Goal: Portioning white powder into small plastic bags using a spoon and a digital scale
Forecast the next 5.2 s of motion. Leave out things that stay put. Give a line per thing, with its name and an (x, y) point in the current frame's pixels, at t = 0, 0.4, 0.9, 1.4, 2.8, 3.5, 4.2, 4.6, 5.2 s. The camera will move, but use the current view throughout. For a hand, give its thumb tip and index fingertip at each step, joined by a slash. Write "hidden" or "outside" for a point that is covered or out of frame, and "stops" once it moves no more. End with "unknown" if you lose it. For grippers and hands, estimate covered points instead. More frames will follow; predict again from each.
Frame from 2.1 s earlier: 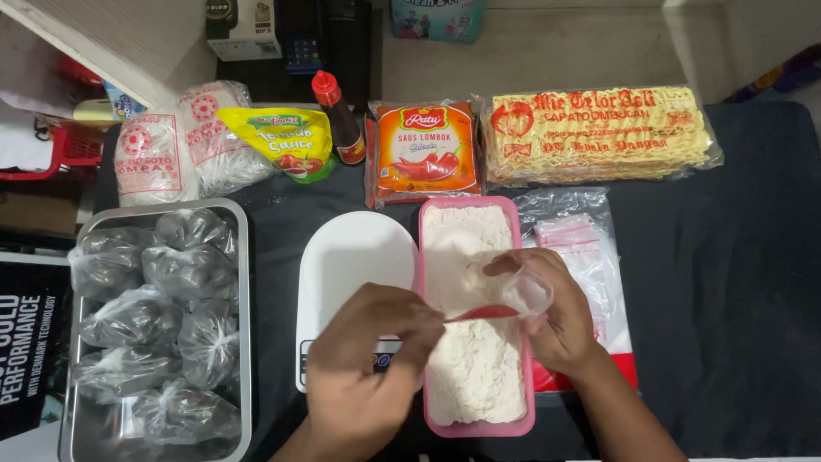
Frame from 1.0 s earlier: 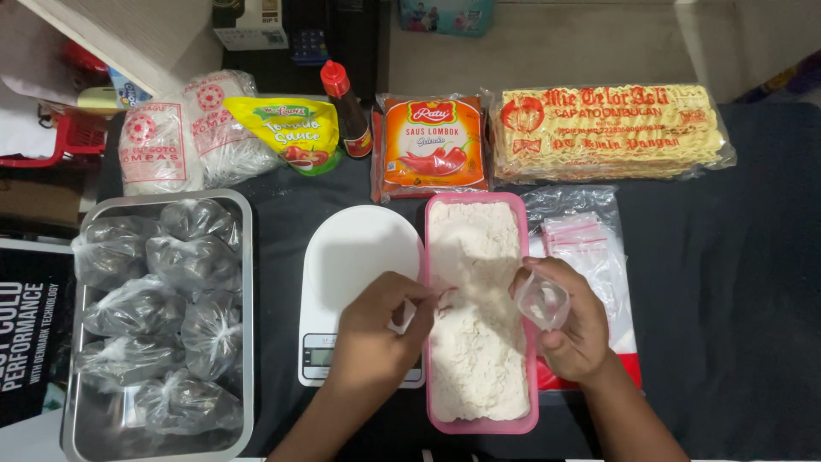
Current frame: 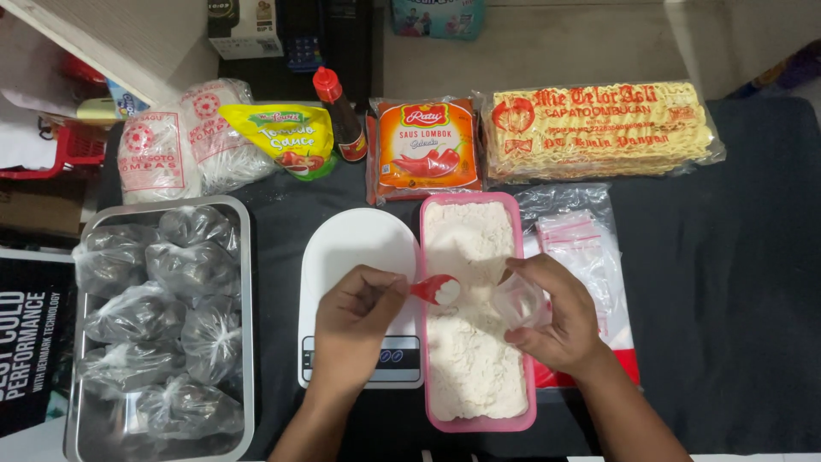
small red plastic spoon: (437, 289) (454, 293) (504, 302) (455, 298) (445, 270) hidden hidden hidden (518, 308)
small clear zip bag: (521, 303) (497, 303) (511, 311) (538, 285) (565, 280) (571, 279) (571, 276) (573, 273) (570, 269)
left hand: (401, 283)/(401, 285) (418, 286)/(412, 292) (480, 317)/(500, 308) (421, 312)/(428, 302) (435, 254)/(442, 251) (471, 203)/(479, 216) (492, 234)/(516, 224) (494, 219)/(498, 225) (510, 333)/(507, 334)
right hand: (509, 339)/(515, 265) (485, 341)/(502, 267) (495, 336)/(493, 269) (545, 313)/(529, 244) (602, 307)/(553, 233) (605, 302)/(559, 226) (603, 293)/(562, 222) stops

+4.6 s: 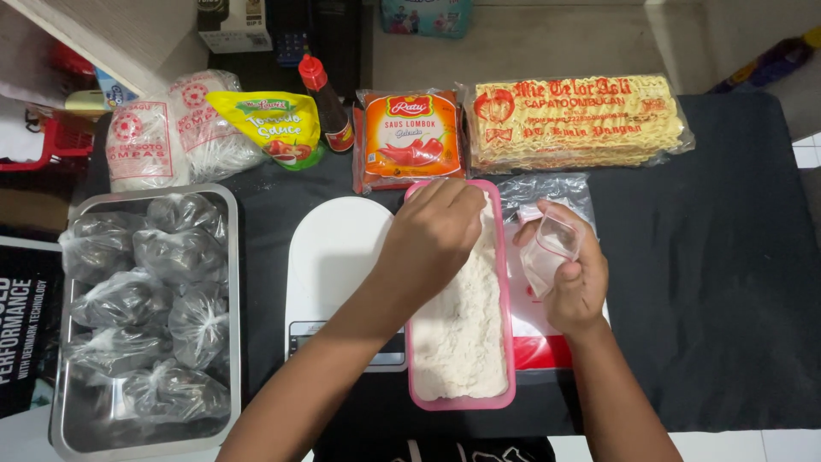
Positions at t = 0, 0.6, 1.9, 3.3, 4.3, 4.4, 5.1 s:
small red plastic spoon: hidden (498, 288) (493, 347) (453, 283) hidden hidden (419, 229)
small clear zip bag: (549, 253) (547, 249) (541, 250) (532, 254) (503, 279) (506, 277) (489, 270)
left hand: (474, 201)/(479, 209) (490, 312)/(488, 313) (480, 373)/(494, 373) (438, 278)/(462, 266) (437, 245)/(448, 239) (436, 245)/(448, 240) (389, 222)/(393, 208)
right hand: (577, 266)/(543, 202) (575, 265)/(543, 202) (561, 266)/(535, 209) (555, 272)/(523, 213) (501, 310)/(499, 238) (508, 307)/(500, 235) (475, 296)/(482, 232)

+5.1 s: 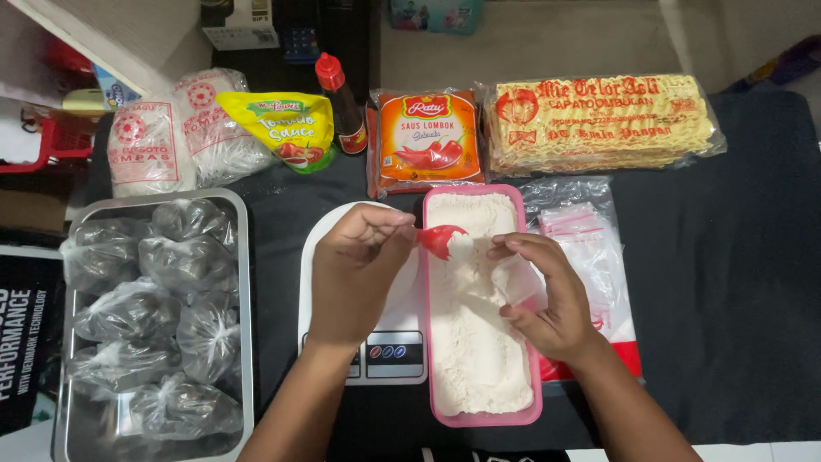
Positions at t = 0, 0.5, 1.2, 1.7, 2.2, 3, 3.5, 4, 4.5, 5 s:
small red plastic spoon: (441, 240) (484, 264) (507, 281) (472, 271) (443, 263) (457, 237) (456, 240) (435, 242) hidden hidden
small clear zip bag: (517, 284) (507, 278) (508, 282) (507, 292) (548, 287) (527, 277) (522, 276) (509, 278) (503, 280) (509, 290)
left hand: (410, 232)/(414, 218) (447, 257)/(451, 246) (482, 294)/(514, 292) (491, 292)/(515, 286) (401, 267)/(408, 263) (444, 241)/(454, 230) (441, 244)/(451, 233) (397, 242)/(396, 233) (485, 280)/(500, 271) (479, 287)/(493, 296)
right hand: (502, 311)/(508, 244) (493, 311)/(506, 244) (508, 309)/(499, 248) (503, 311)/(489, 263) (544, 318)/(542, 247) (520, 311)/(521, 236) (510, 310)/(517, 232) (496, 308)/(506, 239) (495, 300)/(499, 242) (488, 311)/(494, 247)

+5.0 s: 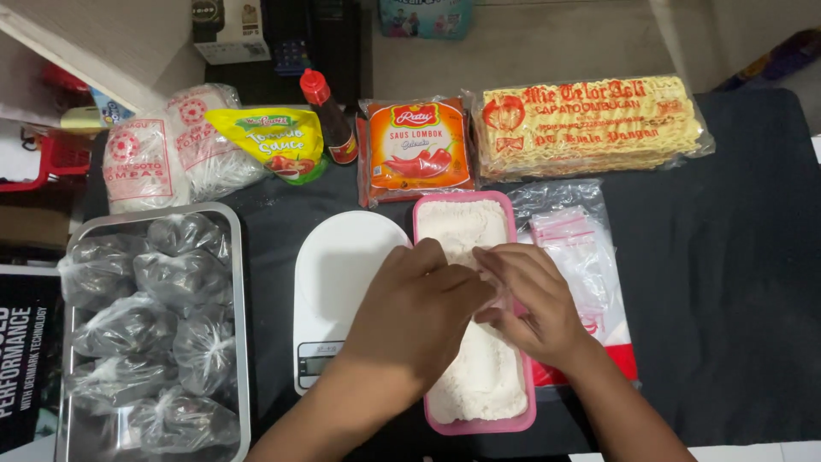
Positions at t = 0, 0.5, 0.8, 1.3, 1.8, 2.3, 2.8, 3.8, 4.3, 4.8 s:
small red plastic spoon: hidden hidden hidden (457, 252) (445, 268) (437, 280) (426, 274) hidden hidden (475, 294)
small clear zip bag: (498, 295) (506, 284) (510, 278) (518, 267) (521, 274) (516, 273) (516, 276) (503, 293) (505, 289) (486, 292)
left hand: (467, 294)/(480, 302) (494, 308)/(504, 288) (490, 292)/(484, 303) (420, 264)/(424, 249) (439, 272)/(447, 270) (409, 269)/(420, 259) (394, 265)/(409, 258) (492, 295)/(502, 271) (463, 309)/(499, 299) (463, 326)/(480, 297)
right hand: (477, 317)/(482, 252) (490, 305)/(486, 260) (491, 310)/(490, 259) (520, 296)/(520, 234) (523, 298)/(523, 239) (512, 299)/(523, 232) (511, 299)/(519, 239) (492, 307)/(487, 248) (487, 307)/(484, 253) (482, 329)/(469, 260)

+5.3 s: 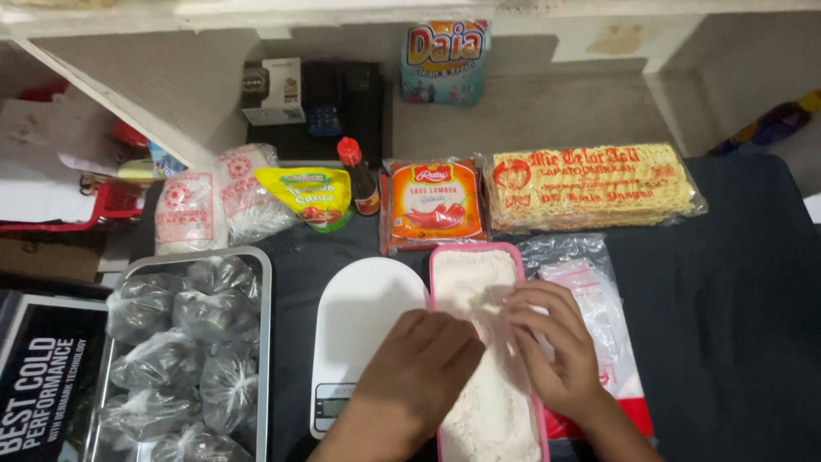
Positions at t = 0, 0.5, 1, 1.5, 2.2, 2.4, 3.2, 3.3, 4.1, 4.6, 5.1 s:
small red plastic spoon: (494, 340) (498, 344) (503, 348) (481, 333) (453, 313) (455, 315) (465, 322) (467, 323) (460, 328) hidden hidden
small clear zip bag: (505, 327) (508, 339) (508, 353) (507, 355) (526, 326) (526, 329) (531, 323) (535, 322) (548, 321) (557, 315) (564, 316)
left hand: (476, 367)/(473, 359) (488, 363)/(485, 360) (493, 369)/(505, 360) (476, 346)/(506, 353) (429, 319)/(445, 310) (456, 330)/(468, 313) (451, 351)/(466, 327) (453, 349)/(466, 323) (439, 349)/(456, 320) (431, 299)/(445, 279) (452, 264)/(462, 269)
right hand: (517, 327)/(508, 317) (532, 352)/(519, 361) (489, 373)/(482, 320) (483, 382)/(478, 320) (525, 347)/(510, 291) (528, 349)/(509, 292) (538, 345)/(517, 289) (543, 344)/(523, 289) (553, 341)/(534, 291) (567, 337)/(544, 282) (575, 336)/(550, 283)

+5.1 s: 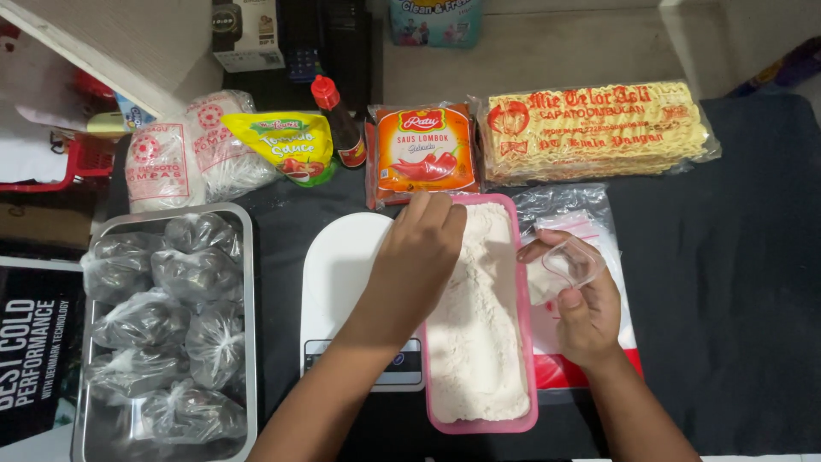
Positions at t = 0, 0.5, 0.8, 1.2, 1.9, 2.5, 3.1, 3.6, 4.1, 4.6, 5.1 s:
small red plastic spoon: hidden hidden (437, 223) (457, 223) (458, 225) (465, 228) (448, 244) (426, 249) stops
small clear zip bag: (558, 269) (558, 271) (550, 271) (552, 270) (546, 274) (548, 273) (544, 275) (542, 274) stops
left hand: (441, 217)/(452, 222) (436, 214)/(454, 213) (428, 218)/(442, 216) (450, 222)/(457, 216) (433, 210)/(440, 219) (442, 211)/(445, 228) (434, 249)/(436, 242) (411, 258)/(418, 246) (411, 256)/(422, 245) (412, 257)/(424, 247) (413, 255)/(418, 244)
right hand: (569, 290)/(545, 235) (571, 289)/(544, 233) (564, 293)/(542, 231) (563, 293)/(542, 231) (557, 294)/(536, 235) (557, 292)/(536, 235) (557, 297)/(536, 235) (553, 294)/(534, 233) (549, 294)/(530, 234) (542, 297)/(528, 233) (540, 297)/(525, 235)

